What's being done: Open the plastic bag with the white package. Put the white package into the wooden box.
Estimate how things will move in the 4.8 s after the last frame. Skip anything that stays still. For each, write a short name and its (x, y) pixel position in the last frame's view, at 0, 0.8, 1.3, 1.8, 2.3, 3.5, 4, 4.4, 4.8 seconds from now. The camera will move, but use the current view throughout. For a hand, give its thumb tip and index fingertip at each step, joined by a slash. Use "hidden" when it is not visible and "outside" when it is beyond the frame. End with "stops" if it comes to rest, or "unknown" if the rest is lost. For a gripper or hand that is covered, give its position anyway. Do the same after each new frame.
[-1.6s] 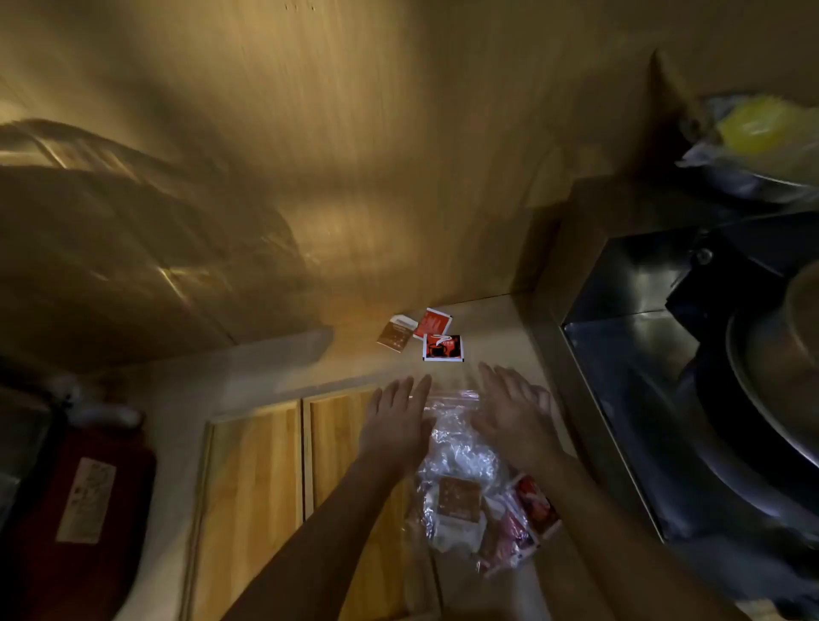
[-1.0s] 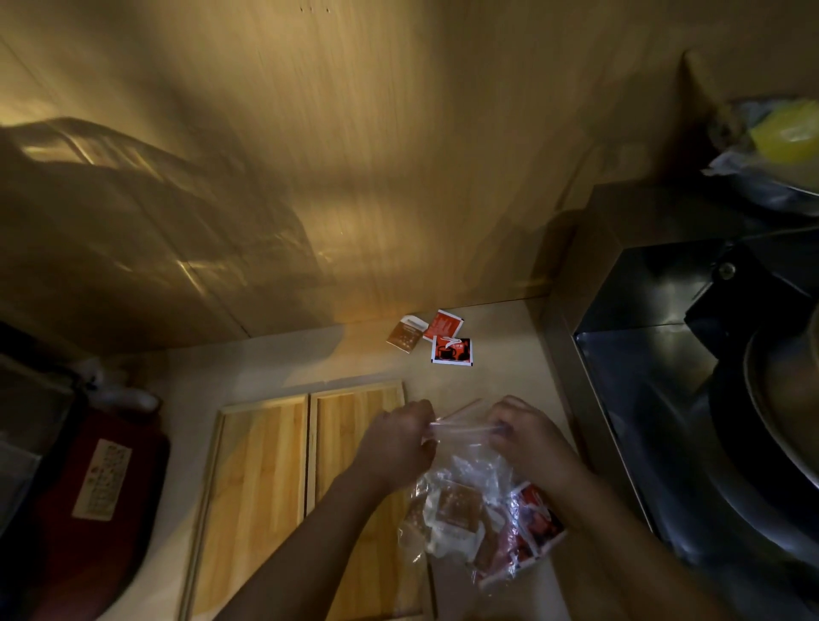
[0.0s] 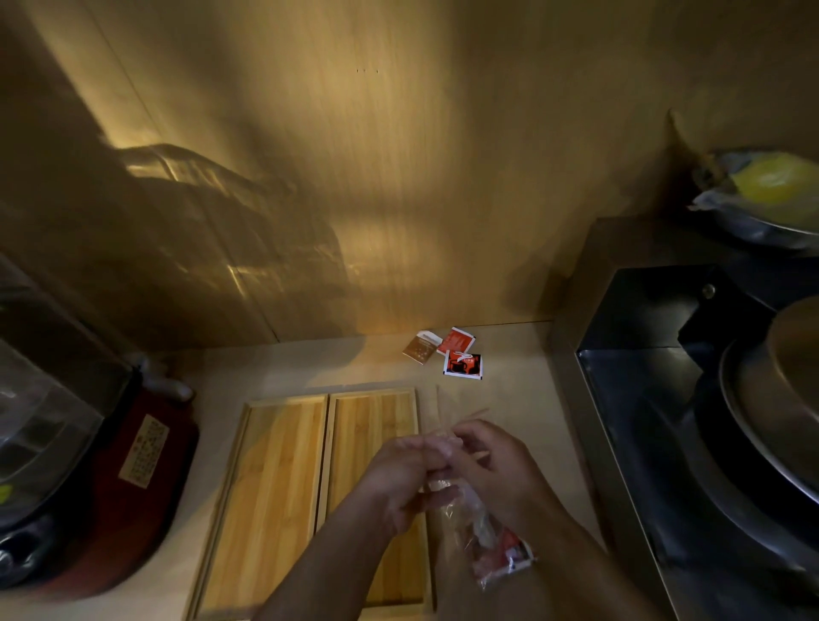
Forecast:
clear zip bag (white packets): (461, 499) (458, 502) (438, 503) (429, 503) (438, 490) (419, 485) (428, 496) (368, 483) (355, 548)
bunch of white and brown packets: hidden hidden hidden hidden hidden (422, 485) (434, 511) (370, 479) (364, 606)
left hand: (458, 450)/(467, 446) (472, 447)/(460, 467) (457, 449)/(445, 467) (439, 452)/(427, 473) (418, 480)/(403, 501) (460, 526)/(436, 494) (397, 536)/(386, 543) (312, 489)/(314, 485) (293, 475)/(287, 483)
right hand: (440, 442)/(439, 437) (466, 479)/(461, 484) (445, 481)/(454, 497) (443, 474)/(438, 489) (449, 472)/(477, 488) (450, 462)/(468, 492) (433, 431)/(432, 438) (413, 431)/(420, 451) (396, 435)/(398, 444)

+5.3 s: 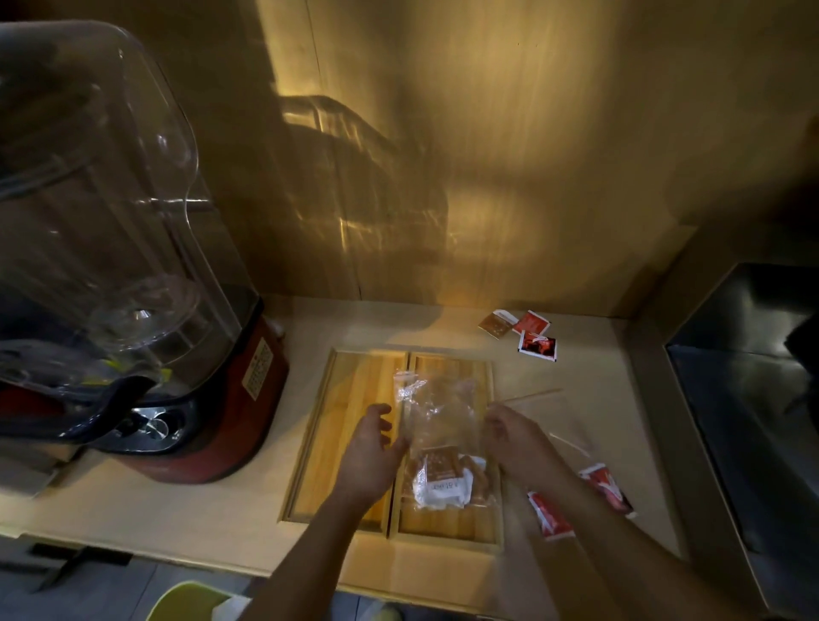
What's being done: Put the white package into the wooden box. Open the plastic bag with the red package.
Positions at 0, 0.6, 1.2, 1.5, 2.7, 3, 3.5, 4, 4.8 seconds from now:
clear zip bag (white packets): (442, 442) (446, 450) (449, 411) (453, 407) (540, 367) (578, 372) (560, 427) (542, 413) (543, 429)
clear zip bag (red packets): (566, 458) (566, 458) (566, 458) (566, 458) (566, 458) (566, 458) (566, 458) (580, 457) (620, 337)
bunch of white and brown packets: (445, 478) (446, 479) (443, 413) (446, 414) stops
bunch of red packets: (578, 502) (578, 502) (578, 502) (578, 502) (578, 502) (578, 502) (578, 502) (584, 492) (630, 393)
left hand: (413, 430)/(390, 402) (403, 502)/(420, 492) (398, 409)/(402, 410) (412, 375)/(409, 381) (528, 400)/(526, 383) (592, 397)/(593, 402) (545, 410)/(550, 408) (527, 415)/(536, 415) (558, 370)/(549, 377)
right hand: (472, 437)/(474, 428) (495, 510)/(480, 497) (491, 408)/(485, 409) (492, 382)/(497, 387) (577, 412)/(582, 408) (611, 405)/(625, 413) (604, 442)/(609, 436) (611, 458)/(615, 460) (657, 363)/(655, 370)

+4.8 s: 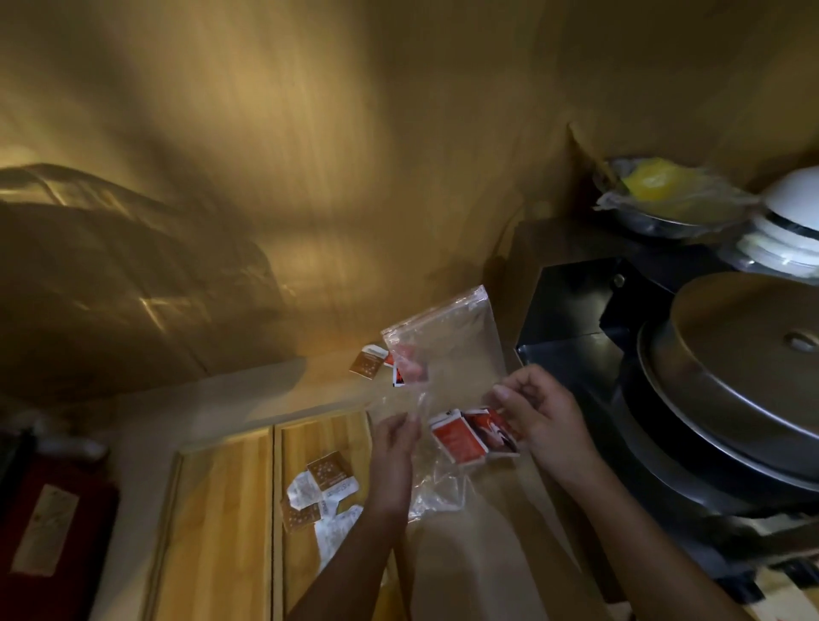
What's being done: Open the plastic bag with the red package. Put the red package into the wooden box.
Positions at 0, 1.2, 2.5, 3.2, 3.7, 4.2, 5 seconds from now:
clear zip bag (red packets): (452, 378) (287, 511) (212, 586) (231, 582) (217, 589) (227, 579) (222, 581)
bunch of red packets: (472, 435) (315, 564) outside outside (230, 620) (238, 617) (237, 611)
left hand: (419, 412)/(418, 417) (185, 502)/(190, 518) (176, 558)/outside (180, 584)/(191, 580) (184, 575)/(170, 601) (173, 557)/(164, 571) (171, 569)/(160, 588)
right hand: (495, 389)/(496, 396) (315, 490)/(324, 493) (163, 602)/(170, 616) (196, 616)/outside (179, 596)/outside (182, 574)/(206, 597) (189, 552)/(206, 568)

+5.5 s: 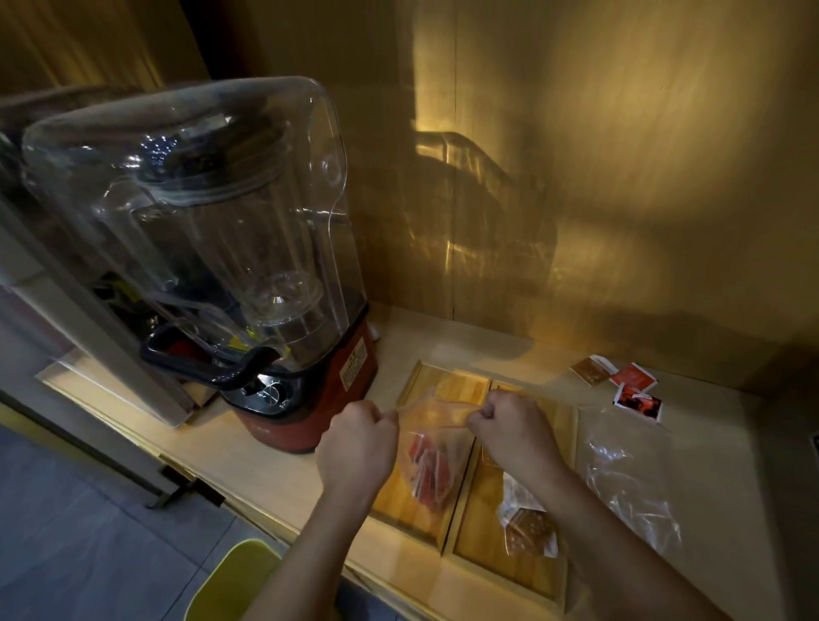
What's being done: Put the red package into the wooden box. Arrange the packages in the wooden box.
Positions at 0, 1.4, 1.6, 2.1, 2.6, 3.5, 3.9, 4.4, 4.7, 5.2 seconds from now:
clear zip bag (red packets): (433, 451) (413, 419) (410, 396) (404, 428) (414, 431) (430, 441) (418, 417) (415, 412) (413, 407) (429, 399)
bunch of red packets: (429, 469) (425, 464) (417, 433) (413, 490) (423, 496) (434, 498) (444, 436) (435, 440) (433, 458) (423, 454)
left hand: (387, 408)/(386, 425) (391, 394)/(383, 392) (380, 389)/(368, 390) (380, 368)/(382, 364) (399, 426)/(384, 410) (383, 466)/(393, 460) (377, 411)/(377, 414) (378, 374)/(381, 386) (382, 339)/(381, 351) (397, 330)/(396, 344)
right hand: (475, 413)/(489, 428) (449, 371)/(448, 378) (450, 372)/(450, 379) (446, 370)/(453, 379) (430, 439)/(433, 440) (429, 493)/(428, 497) (440, 434)/(436, 439) (450, 398)/(443, 402) (458, 365)/(454, 373) (478, 361)/(472, 368)

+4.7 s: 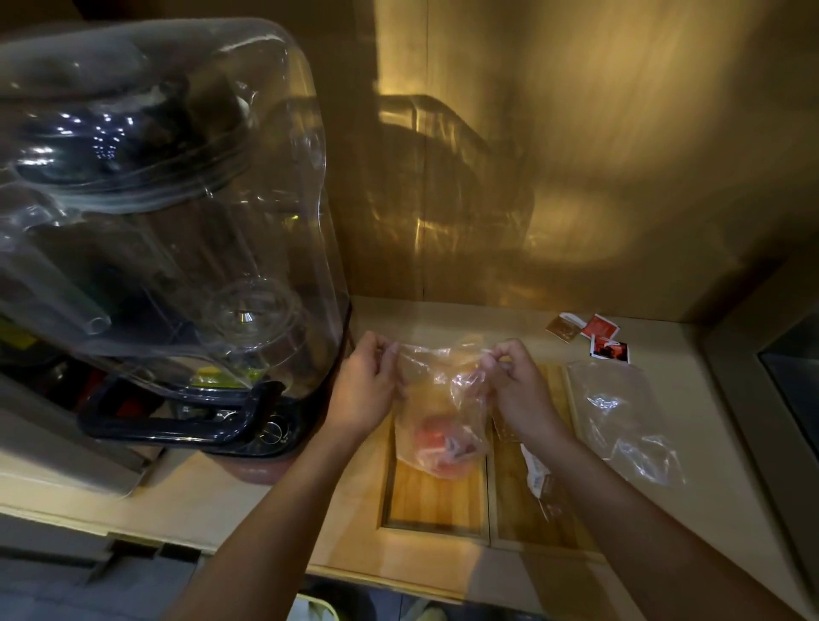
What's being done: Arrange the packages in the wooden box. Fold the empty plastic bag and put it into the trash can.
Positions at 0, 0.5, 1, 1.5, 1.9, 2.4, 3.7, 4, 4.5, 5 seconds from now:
clear zip bag (red packets): (440, 407) (458, 395) (633, 327) (646, 427) (641, 437) (648, 447) stops
single brown and white packet: (566, 325) (566, 325) (566, 325) (566, 325) (566, 325) (571, 324) (504, 319) (466, 369) (400, 439) (438, 438)
single black and red packet: (609, 350) (609, 350) (609, 350) (609, 350) (609, 350) (613, 348) (615, 323) (557, 373) (466, 444) (468, 441)
left hand: (396, 341)/(397, 355) (415, 329)/(416, 345) (595, 314)/(584, 340) (636, 464)/(654, 474) (651, 453)/(631, 440) (584, 310)/(578, 318) (512, 312)/(516, 319) (470, 364)/(474, 376) (396, 436)/(405, 449) (434, 434)/(443, 443)
right hand: (483, 354)/(483, 364) (505, 347)/(505, 355) (717, 318)/(694, 344) (688, 485)/(699, 492) (696, 454)/(696, 457) (642, 344)/(641, 340) (613, 327)/(616, 327) (559, 375)/(557, 378) (467, 443)/(472, 448) (516, 431)/(512, 441)

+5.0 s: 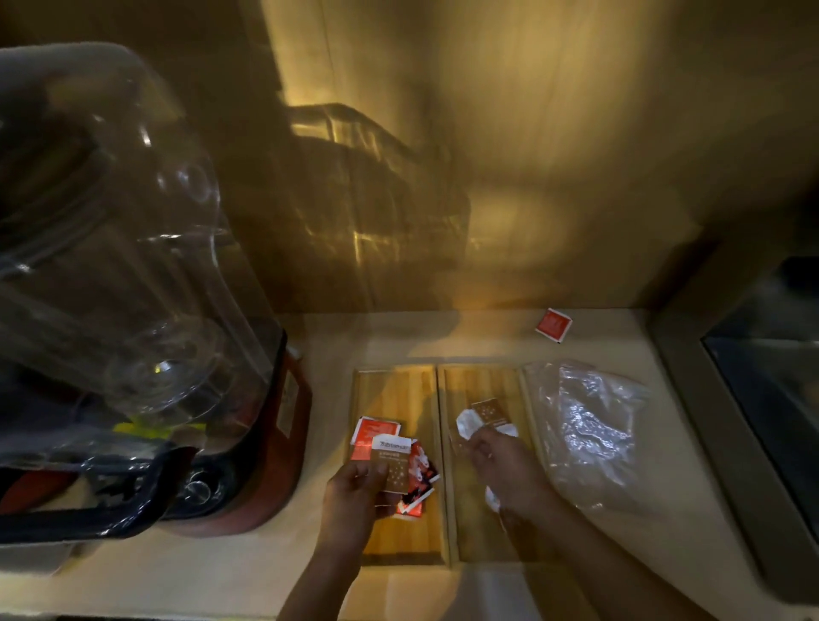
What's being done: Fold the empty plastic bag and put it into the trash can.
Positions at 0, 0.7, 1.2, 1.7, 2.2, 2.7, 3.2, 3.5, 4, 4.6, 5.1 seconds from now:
clear zip bag (white packets): (578, 429) (578, 429) (578, 429) (578, 429) (578, 429) (578, 429) (578, 429) (578, 429) (578, 429) (580, 431) (602, 422)
clear zip bag (red packets): (599, 442) (599, 442) (599, 442) (599, 442) (599, 442) (599, 442) (599, 442) (599, 442) (599, 442) (602, 465) (624, 467)
single brown and white packet: (390, 464) (476, 459) (483, 466) stops
single red packet: (554, 325) (554, 325) (554, 325) (554, 325) (542, 323) (528, 305) (393, 425) (387, 464) (383, 458) (382, 481) (382, 481)
left hand: (382, 464)/(392, 472) (472, 465)/(477, 468) (477, 455)/(472, 486) (550, 324)/(536, 328) (545, 333)/(535, 315) (519, 313)/(524, 322) (382, 439)/(394, 449) (378, 474)/(389, 490) (407, 443)/(402, 445) (570, 429)/(530, 411) (585, 417)/(575, 410)
right hand: (468, 448)/(465, 458) (572, 454)/(583, 445) (568, 463)/(584, 450) (573, 457)/(583, 446) (575, 458)/(581, 444) (575, 454)/(582, 448) (576, 459)/(585, 453) (573, 466)/(585, 451) (579, 463)/(579, 453) (623, 451)/(641, 443) (633, 432)/(627, 427)

